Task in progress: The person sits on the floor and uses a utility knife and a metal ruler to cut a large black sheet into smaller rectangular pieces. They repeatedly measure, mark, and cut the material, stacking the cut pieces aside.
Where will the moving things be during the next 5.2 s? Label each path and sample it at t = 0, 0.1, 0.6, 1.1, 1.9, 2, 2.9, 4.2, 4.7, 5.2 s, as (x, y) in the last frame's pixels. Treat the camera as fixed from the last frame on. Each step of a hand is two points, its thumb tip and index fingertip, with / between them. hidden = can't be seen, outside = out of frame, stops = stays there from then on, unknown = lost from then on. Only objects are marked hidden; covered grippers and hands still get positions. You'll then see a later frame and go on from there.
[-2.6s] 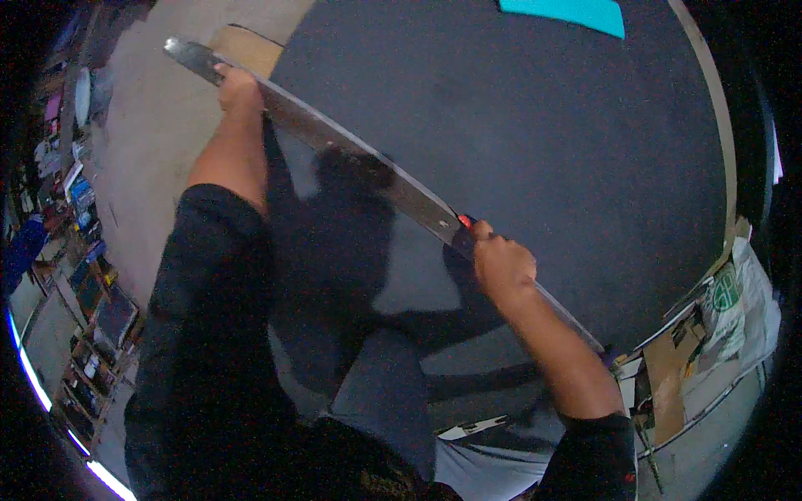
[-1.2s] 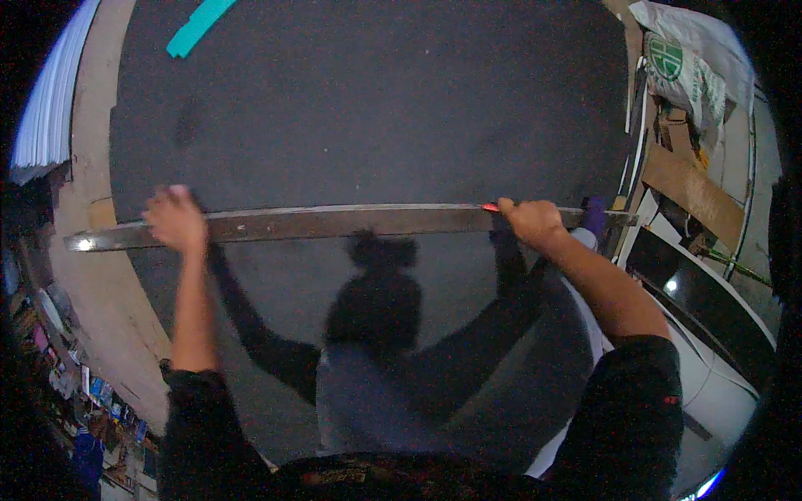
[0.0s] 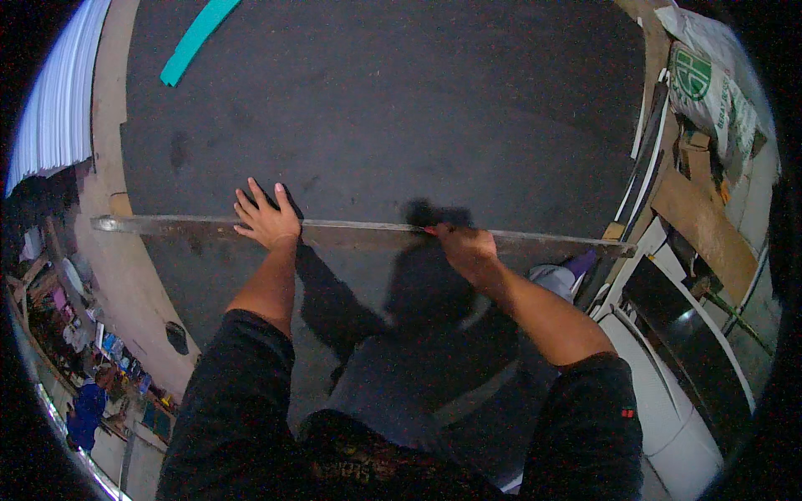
long metal ruler: (373, 235) (373, 235) (373, 235) (373, 235) (373, 235) (373, 235) (373, 235) (185, 178) (182, 125) (158, 133)
red utility knife: (435, 230) (418, 226) (286, 189) (354, 192) (456, 208) (464, 210) (298, 185) (291, 166) (307, 99) (296, 96)
right hand: (443, 240)/(440, 227) (427, 236)/(424, 226) (295, 198)/(297, 190) (364, 197)/(364, 191) (461, 211)/(467, 210) (472, 214)/(475, 209) (299, 191)/(306, 183) (303, 171)/(289, 145) (318, 102)/(309, 78) (302, 96)/(297, 80)

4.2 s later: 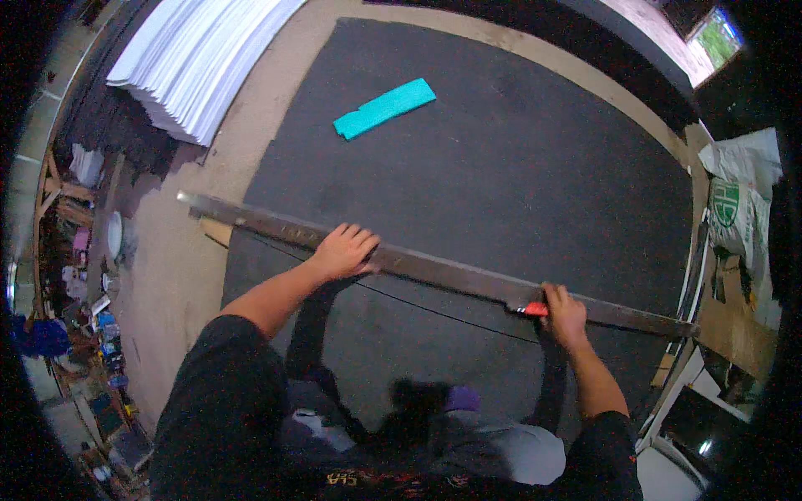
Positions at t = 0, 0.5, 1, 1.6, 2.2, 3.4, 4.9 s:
long metal ruler: (441, 272) (522, 191) (489, 173) (235, 263) stops
red utility knife: (536, 309) (565, 237) (565, 230) (373, 214) (248, 243) (304, 255) (342, 257)
left hand: (372, 270)/(377, 238) (427, 182)/(428, 153) (419, 186)/(418, 149) (259, 226)/(250, 228) (236, 234)/(244, 241) (230, 233)/(235, 229) (290, 243)/(283, 246)
right hand: (545, 318)/(547, 284) (578, 245)/(577, 215) (573, 233)/(573, 213) (385, 226)/(387, 213) (263, 254)/(257, 239) (324, 269)/(314, 249) (361, 272)/(353, 251)

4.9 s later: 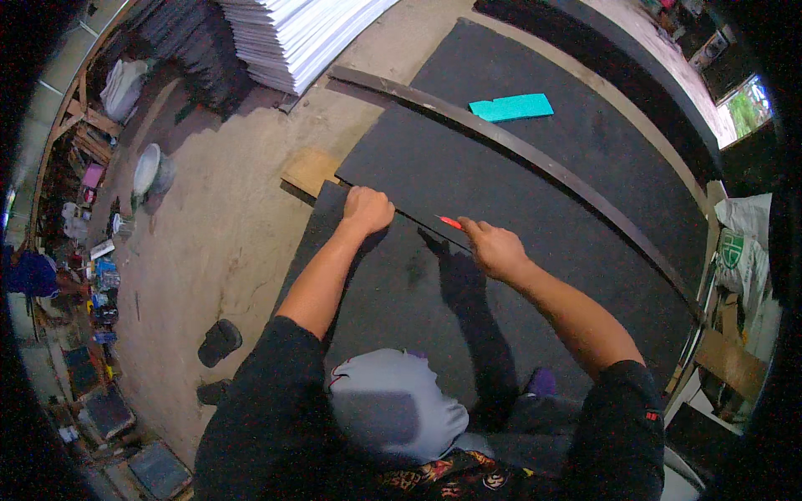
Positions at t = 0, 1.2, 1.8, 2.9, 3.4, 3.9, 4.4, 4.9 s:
red utility knife: (455, 224) (492, 260) (516, 261) (522, 281) (574, 300) (547, 299) (547, 298) (586, 321)
left hand: (389, 205)/(376, 208) (387, 207)/(378, 208) (450, 263)/(431, 244) (442, 265)/(429, 241) (475, 290)/(462, 261) (490, 302)/(485, 278) stops
right hand: (473, 241)/(466, 221) (512, 276)/(502, 259) (535, 279)/(527, 258) (542, 298)/(530, 279) (587, 319)/(581, 297) (564, 317)/(556, 294) (564, 312)/(553, 293) (602, 333)/(594, 321)

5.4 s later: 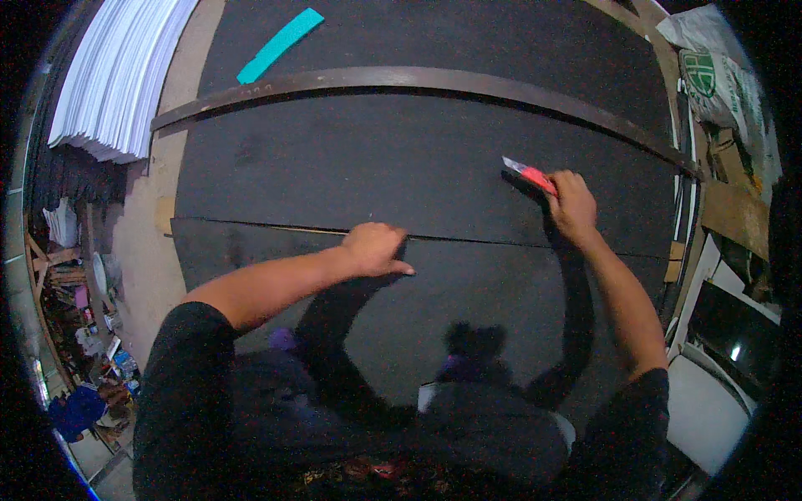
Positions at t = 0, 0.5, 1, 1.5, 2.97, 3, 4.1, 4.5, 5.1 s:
red utility knife: (535, 178) (515, 177) (516, 181) (509, 158) (522, 238) (527, 239) (550, 244) (572, 244) (649, 247)
left hand: (407, 272)/(390, 241) (419, 277)/(403, 257) (421, 273)/(411, 257) (417, 266)/(397, 244) (399, 264)/(387, 228) (399, 264)/(387, 228) (486, 272)/(479, 240) (484, 272)/(479, 240) (506, 270)/(492, 238)
right hand: (548, 196)/(548, 177) (533, 186)/(531, 170) (535, 192)/(532, 175) (528, 171)/(526, 155) (552, 247)/(517, 235) (557, 248)/(523, 236) (573, 251)/(556, 236) (597, 253)/(578, 240) (661, 265)/(654, 243)

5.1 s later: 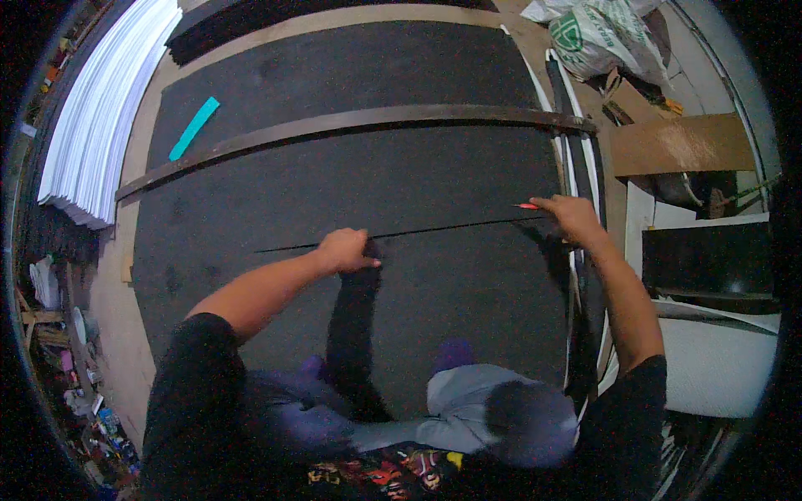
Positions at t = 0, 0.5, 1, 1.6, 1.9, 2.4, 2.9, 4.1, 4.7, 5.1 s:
red utility knife: (530, 205) (510, 224) (509, 220) (562, 214) (604, 219) (502, 195) (344, 294) (348, 307) stops
long black sheet strip: (353, 183) (353, 183) (353, 183) (353, 183) (353, 183) (353, 183) (353, 183) (296, 182) (307, 174) (306, 185)
left hand: (378, 265)/(363, 243) (454, 257)/(441, 238) (454, 258)/(442, 238) (455, 257)/(441, 237) (453, 258)/(439, 238) (384, 270)/(392, 234) (317, 269)/(309, 243) (269, 238)/(262, 207) (234, 207)/(230, 191) (231, 226)/(242, 205)
right hand: (553, 219)/(534, 200) (527, 232)/(514, 221) (529, 229)/(513, 219) (576, 219)/(564, 210) (612, 221)/(607, 214) (514, 209)/(517, 195) (372, 304)/(372, 282) (392, 204)/(356, 198) (425, 172)/(410, 157) (404, 189)/(379, 170)

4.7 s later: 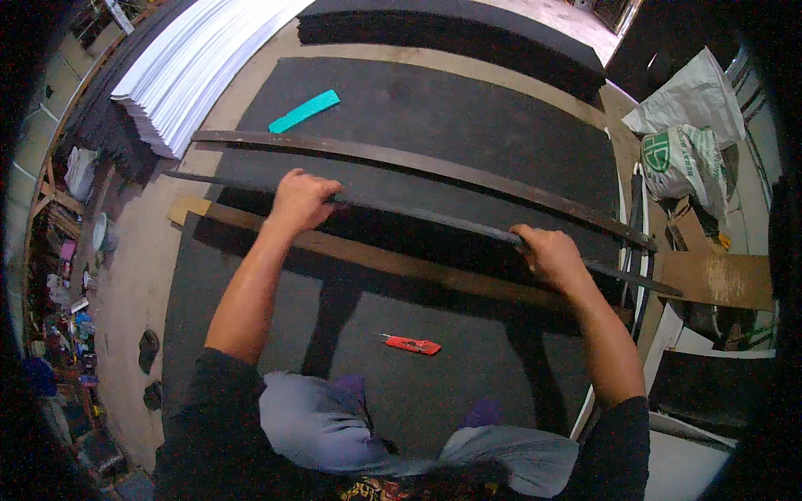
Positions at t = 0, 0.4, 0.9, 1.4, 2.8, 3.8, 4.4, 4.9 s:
long black sheet strip: (424, 213) (410, 239) (390, 278) (331, 280) outside (448, 36) (458, 32) (455, 27)
left hand: (335, 210)/(336, 194) (323, 226)/(339, 211) (230, 243)/(276, 214) unknown
right hand: (524, 252)/(516, 234) (499, 259)/(482, 234) (557, 363)/(524, 290) unknown

